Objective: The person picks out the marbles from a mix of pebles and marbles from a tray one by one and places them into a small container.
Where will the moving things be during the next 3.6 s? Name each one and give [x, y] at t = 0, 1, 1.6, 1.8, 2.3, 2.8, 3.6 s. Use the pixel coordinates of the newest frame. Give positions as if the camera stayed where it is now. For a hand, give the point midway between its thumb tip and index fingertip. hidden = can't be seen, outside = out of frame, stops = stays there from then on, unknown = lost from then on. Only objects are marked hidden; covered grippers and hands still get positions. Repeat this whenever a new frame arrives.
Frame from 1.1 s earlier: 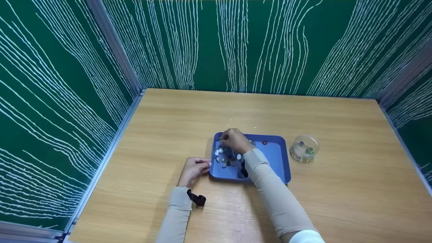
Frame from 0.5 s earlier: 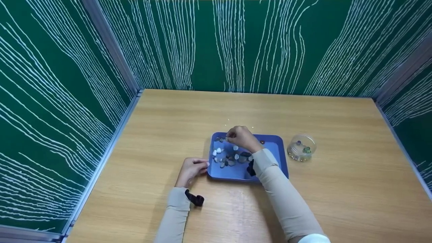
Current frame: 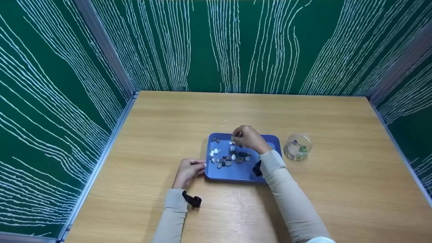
small clear glass marble: [232, 138] [254, 137] [274, 137] [280, 137] [291, 138] [297, 142] [296, 142]
right hand: [241, 137] [263, 136] [283, 136] [289, 136] [301, 138] [307, 141] [308, 141]

